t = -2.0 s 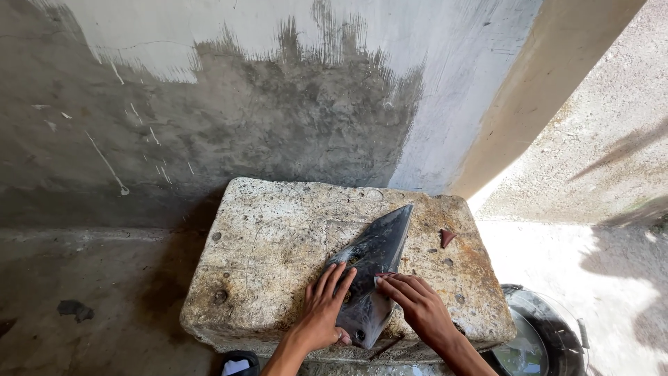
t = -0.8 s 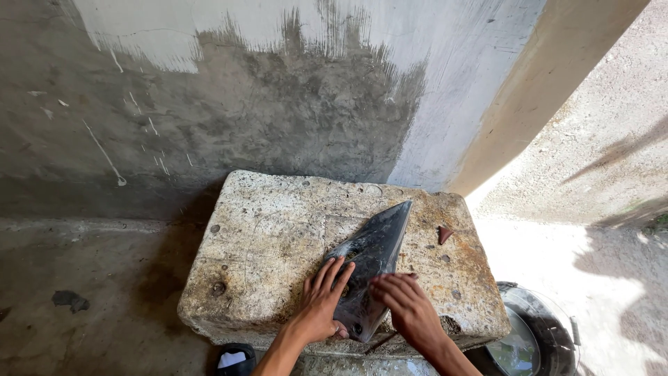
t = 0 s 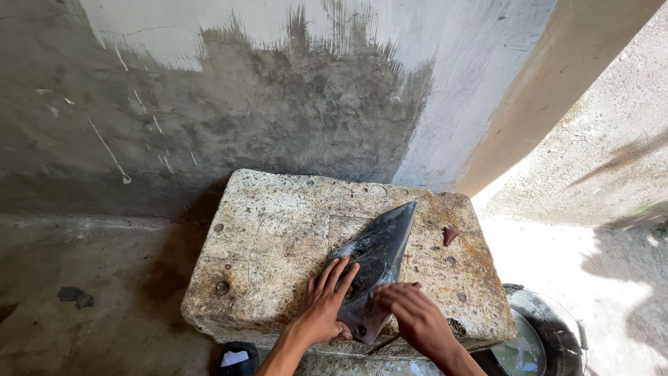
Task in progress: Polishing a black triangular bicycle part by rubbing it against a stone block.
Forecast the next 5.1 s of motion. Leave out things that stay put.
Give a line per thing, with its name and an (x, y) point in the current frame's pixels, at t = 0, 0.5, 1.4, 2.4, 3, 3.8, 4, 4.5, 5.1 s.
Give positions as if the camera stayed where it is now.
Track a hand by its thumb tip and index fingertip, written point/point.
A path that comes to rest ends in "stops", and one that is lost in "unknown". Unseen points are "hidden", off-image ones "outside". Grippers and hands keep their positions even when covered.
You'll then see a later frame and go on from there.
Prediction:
folded reddish-brown sandpaper: (395, 291) (389, 291) (385, 297) (383, 300) (385, 295) (398, 281) (386, 294) stops
right hand: (396, 309)/(377, 299) (390, 312)/(375, 303) (382, 319)/(364, 308) (380, 327)/(362, 316) (380, 321)/(365, 310) (393, 299)/(381, 287) (384, 319)/(365, 312) stops

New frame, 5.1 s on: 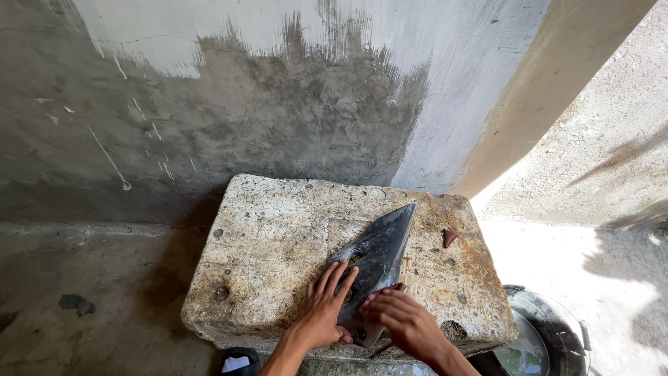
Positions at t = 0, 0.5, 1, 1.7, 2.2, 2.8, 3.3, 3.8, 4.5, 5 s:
folded reddish-brown sandpaper: (383, 296) (384, 293) (383, 295) (391, 285) (376, 307) (396, 286) (398, 289) (395, 298) (406, 310) (406, 309)
left hand: (340, 330)/(354, 268) (336, 328)/(354, 268) (343, 332)/(354, 268) (341, 332)/(355, 268) (345, 333)/(354, 268) (348, 335)/(355, 267) (344, 331)/(355, 268) (353, 336)/(361, 272) (349, 334)/(371, 281) (350, 336)/(370, 281)
right hand: (381, 319)/(363, 312) (386, 315)/(365, 312) (383, 318)/(365, 316) (397, 292)/(381, 286) (376, 323)/(365, 309) (389, 303)/(381, 281) (381, 314)/(380, 285) (379, 311)/(391, 286) (381, 324)/(396, 301) (385, 322)/(400, 302)

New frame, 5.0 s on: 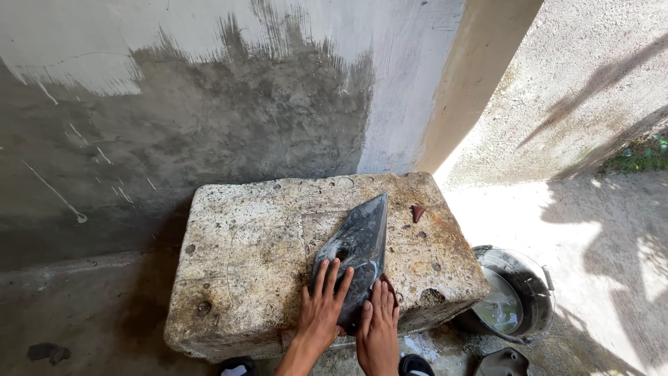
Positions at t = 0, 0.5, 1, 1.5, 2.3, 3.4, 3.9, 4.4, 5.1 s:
folded reddish-brown sandpaper: (385, 287) (389, 287) (388, 290) (385, 296) (387, 293) (385, 291) (387, 284) (388, 279) (384, 301)
left hand: (339, 324)/(349, 268) (328, 317)/(349, 267) (327, 317)/(349, 268) (324, 315)/(349, 268) (323, 313)/(350, 267) (323, 314)/(349, 267) (324, 314)/(350, 267) (325, 317)/(350, 268) (319, 313)/(350, 268)
right hand: (367, 303)/(379, 281) (366, 303)/(379, 281) (366, 306)/(377, 283) (363, 317)/(374, 293) (363, 309)/(374, 287) (360, 309)/(369, 286) (365, 300)/(373, 278) (367, 295)/(373, 272) (360, 320)/(368, 295)

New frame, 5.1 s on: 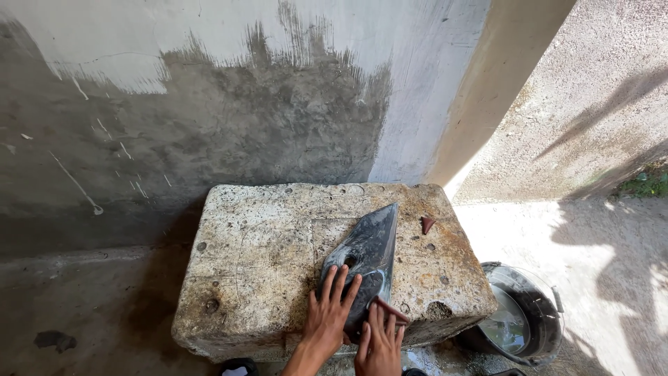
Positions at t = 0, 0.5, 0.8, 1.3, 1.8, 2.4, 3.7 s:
black triangular plastic panel: (363, 267) (363, 268) (364, 267) (365, 267) (363, 268) (362, 268) (380, 246)
folded reddish-brown sandpaper: (390, 310) (394, 304) (393, 305) (391, 316) (385, 327) (387, 326) (416, 300)
left hand: (325, 318)/(358, 275) (331, 323)/(359, 274) (330, 324)/(358, 275) (335, 326)/(357, 276) (328, 323)/(357, 276) (330, 324)/(356, 276) (391, 301)/(364, 245)
right hand: (365, 328)/(374, 303) (372, 319)/(383, 296) (370, 322)/(380, 298) (367, 333)/(378, 310) (359, 343)/(370, 319) (362, 342)/(373, 318) (412, 292)/(415, 285)

